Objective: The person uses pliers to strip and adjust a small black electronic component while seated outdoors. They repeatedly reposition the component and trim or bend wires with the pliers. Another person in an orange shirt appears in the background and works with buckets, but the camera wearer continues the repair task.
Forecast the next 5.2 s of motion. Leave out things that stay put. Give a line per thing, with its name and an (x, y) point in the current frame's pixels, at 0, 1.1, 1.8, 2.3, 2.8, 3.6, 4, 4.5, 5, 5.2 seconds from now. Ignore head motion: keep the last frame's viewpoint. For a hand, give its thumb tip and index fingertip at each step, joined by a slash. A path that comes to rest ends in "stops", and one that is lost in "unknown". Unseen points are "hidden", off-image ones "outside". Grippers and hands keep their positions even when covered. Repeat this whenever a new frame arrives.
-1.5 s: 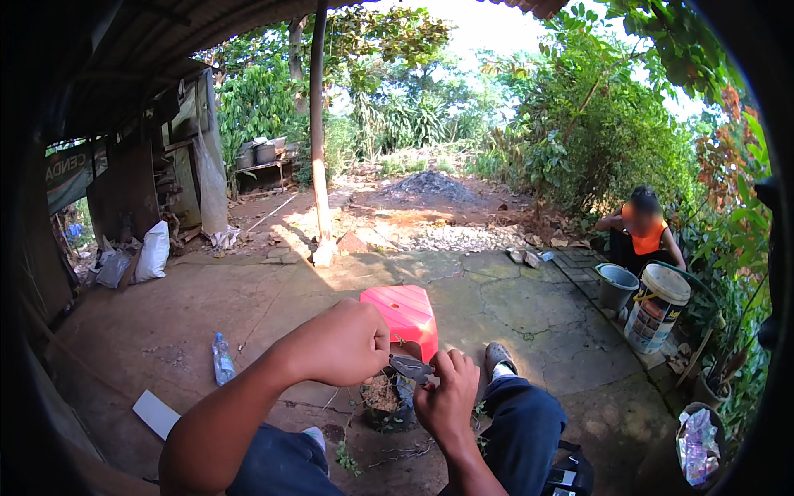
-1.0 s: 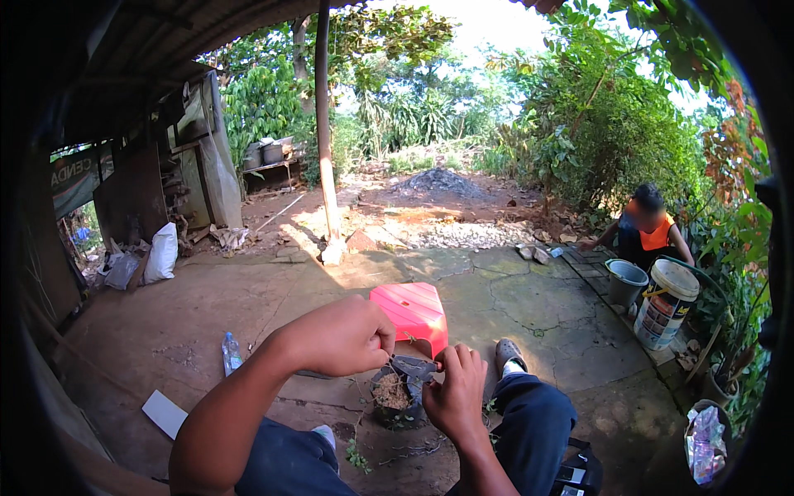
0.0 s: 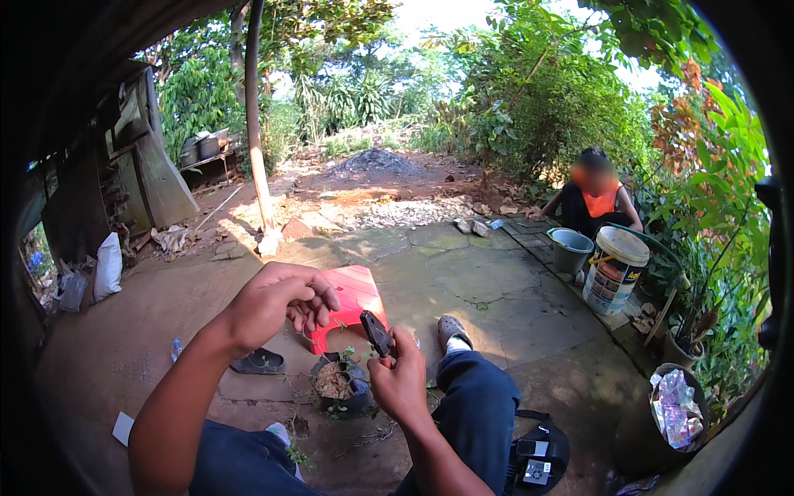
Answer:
pliers with orange-red handles: (381, 341) (465, 337) (485, 334) (493, 333) (490, 331) (520, 332) (511, 326) (437, 331) (406, 326) (433, 312)
short piece of thin wire: hidden (460, 278) (477, 272) (492, 269) (491, 268) (555, 277) (539, 271) (424, 284) hidden hidden
left hand: (310, 295)/(331, 308) (464, 277)/(458, 280) (480, 278)/(480, 286) (493, 274)/(492, 291) (492, 275)/(491, 288) (557, 279)/(557, 280) (543, 272)/(538, 277) (429, 277)/(420, 283) (338, 244)/(344, 251) (358, 279)/(361, 273)
right hand: (379, 359)/(381, 345) (447, 362)/(467, 356) (475, 353)/(484, 350) (478, 351)/(487, 348) (476, 349)/(484, 347) (492, 340)/(500, 343) (486, 322)/(490, 327) (422, 348)/(442, 349) (393, 349)/(407, 339) (410, 337)/(422, 322)

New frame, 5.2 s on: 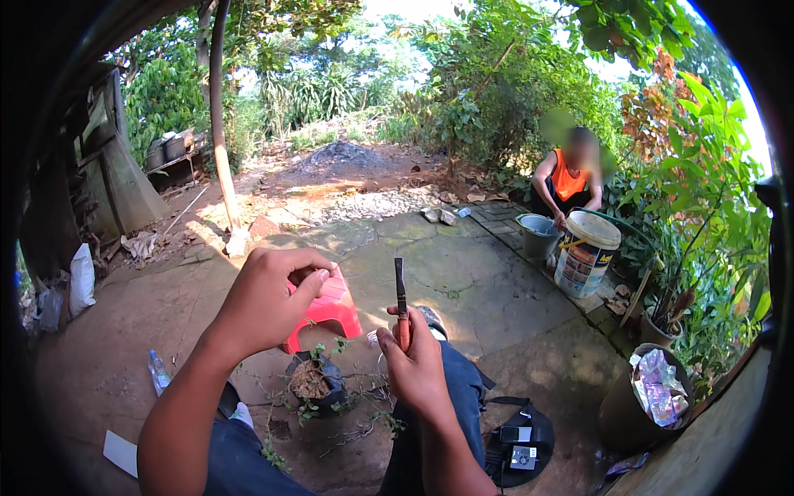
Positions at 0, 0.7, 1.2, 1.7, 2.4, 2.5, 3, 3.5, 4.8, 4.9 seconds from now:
pliers with orange-red handles: (402, 305) (382, 317) (384, 319) (391, 320) (397, 327) (393, 328) (393, 329) (406, 331) (415, 340) (415, 340)
short piece of thin wire: hidden hidden (357, 301) (371, 300) (366, 316) (362, 316) (387, 324) (404, 330) (409, 335) (409, 335)
left hand: (322, 276)/(324, 269) (322, 290)/(328, 283) (344, 304)/(347, 298) (358, 302)/(357, 311) (352, 314)/(350, 322) (347, 311)/(344, 318) (350, 315)/(349, 318) (364, 327)/(363, 323) (384, 344)/(391, 332) (385, 344)/(391, 332)
right hand: (380, 332)/(391, 316) (368, 334)/(367, 344) (372, 345)/(375, 324) (378, 344)/(375, 325) (403, 345)/(397, 308) (405, 347)/(396, 310) (410, 340)/(401, 314) (420, 344)/(410, 318) (417, 359)/(408, 328) (417, 358)/(408, 328)

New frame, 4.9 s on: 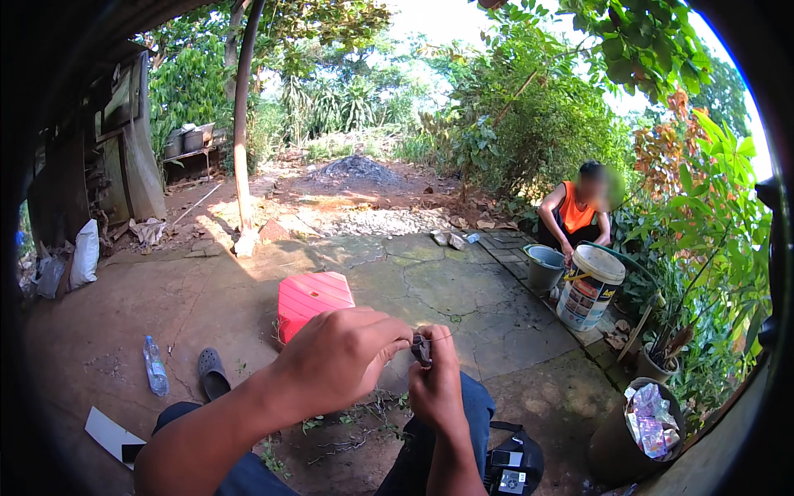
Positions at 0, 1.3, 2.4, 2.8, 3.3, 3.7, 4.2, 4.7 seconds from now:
left hand: (397, 348)/(405, 337) (392, 341)/(398, 339) (386, 329)/(395, 325) (399, 337)/(401, 328) (399, 336)/(396, 322) (401, 341)/(401, 327) (401, 342)/(405, 329) (396, 335)/(397, 328)
right hand: (422, 367)/(417, 337) (418, 358)/(410, 335) (421, 359)/(415, 328) (427, 354)/(421, 329) (434, 352)/(432, 327) (430, 349)/(430, 332) (427, 350)/(422, 337) (420, 354)/(416, 336)

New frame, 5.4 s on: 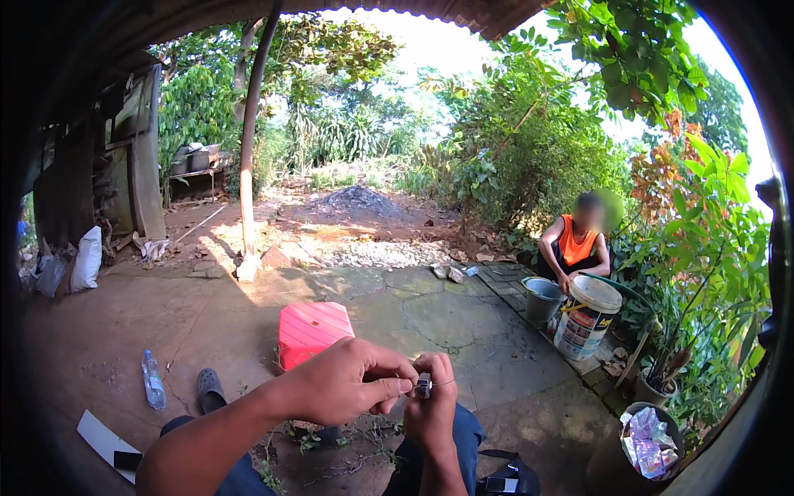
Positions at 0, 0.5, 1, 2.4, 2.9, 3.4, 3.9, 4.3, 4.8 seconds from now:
pliers with orange-red handles: (423, 386) (424, 388) (416, 387) (418, 375) (417, 376) (407, 380) (422, 378) (436, 375) (424, 376)
short piece of thin wire: (424, 386) (428, 391) (417, 380) (429, 362) (427, 364) (420, 355) (427, 356) (420, 343) (426, 353)
left hand: (407, 387)/(413, 390) (409, 393)/(414, 399) (400, 385)/(404, 393) (401, 367)/(417, 354) (401, 370)/(413, 358) (396, 368)/(405, 356) (388, 362)/(391, 354) (372, 346)/(386, 325) (388, 363)/(401, 347)
right hand: (410, 385)/(416, 371) (405, 388)/(416, 373) (411, 387)/(410, 379) (412, 391)/(410, 369) (414, 390)/(411, 367) (404, 396)/(397, 375) (418, 384)/(413, 377) (422, 378)/(420, 378) (403, 387)/(404, 385)

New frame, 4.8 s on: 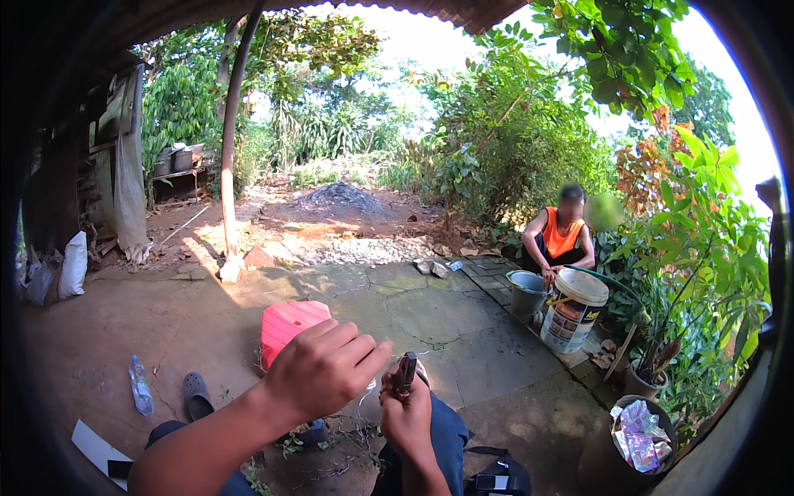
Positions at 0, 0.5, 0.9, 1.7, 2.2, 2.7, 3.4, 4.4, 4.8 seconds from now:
pliers with orange-red handles: (404, 377) (398, 383) (392, 352) (364, 373) (366, 379) (364, 380) (359, 377) (342, 384) (340, 383)
short piece of thin wire: (403, 355) (398, 368) (384, 334) (359, 363) stops
left hand: (364, 366)/(377, 349) (363, 375)/(378, 360) (353, 349)/(365, 332) (316, 377)/(345, 357) (308, 387)/(344, 365) (308, 383)/(345, 367) (310, 389)/(335, 368) (336, 380)/(340, 368) (334, 379)/(340, 365)
right hand: (384, 388)/(385, 386) (389, 392)/(385, 383) (386, 372)/(380, 364) (370, 388)/(364, 367) (366, 388)/(357, 369) (364, 385)/(356, 371) (362, 384)/(356, 369) (348, 395)/(337, 368) (348, 395)/(336, 369)

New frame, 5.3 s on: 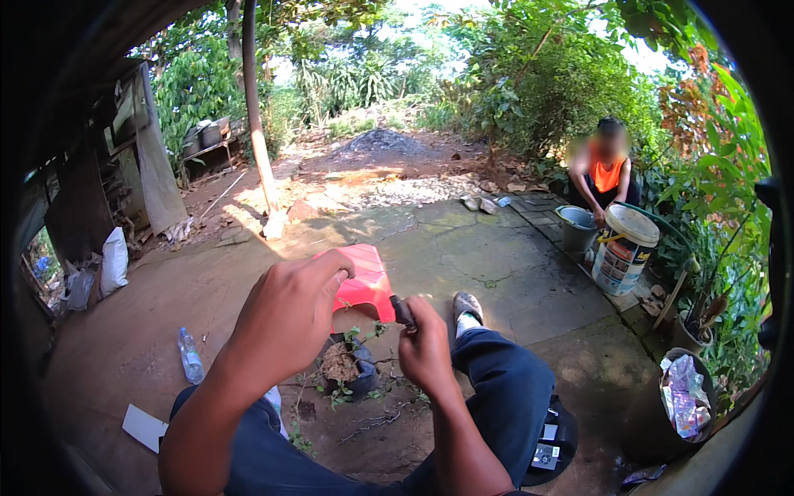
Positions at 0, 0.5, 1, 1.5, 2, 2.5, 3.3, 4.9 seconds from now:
pliers with orange-red handles: (404, 315) (401, 316) (402, 314) (391, 320) (386, 318) (374, 317) (380, 322) (377, 325)
short piece of thin wire: (363, 269) (310, 273) (347, 294) (363, 297) (371, 299) (368, 287) stops
left hand: (336, 282)/(343, 274) (279, 282)/(298, 281) (326, 297)/(339, 290) (347, 301)/(357, 292) (355, 309)/(360, 301) (342, 304)/(346, 295) (357, 306)/(355, 308) (365, 300)/(360, 311)
right hand: (411, 327)/(402, 312) (405, 329)/(398, 324) (401, 336)/(392, 325) (397, 338)/(381, 312) (394, 336)/(384, 315) (371, 335)/(371, 327) (368, 328)/(375, 328) (374, 327)/(378, 321)

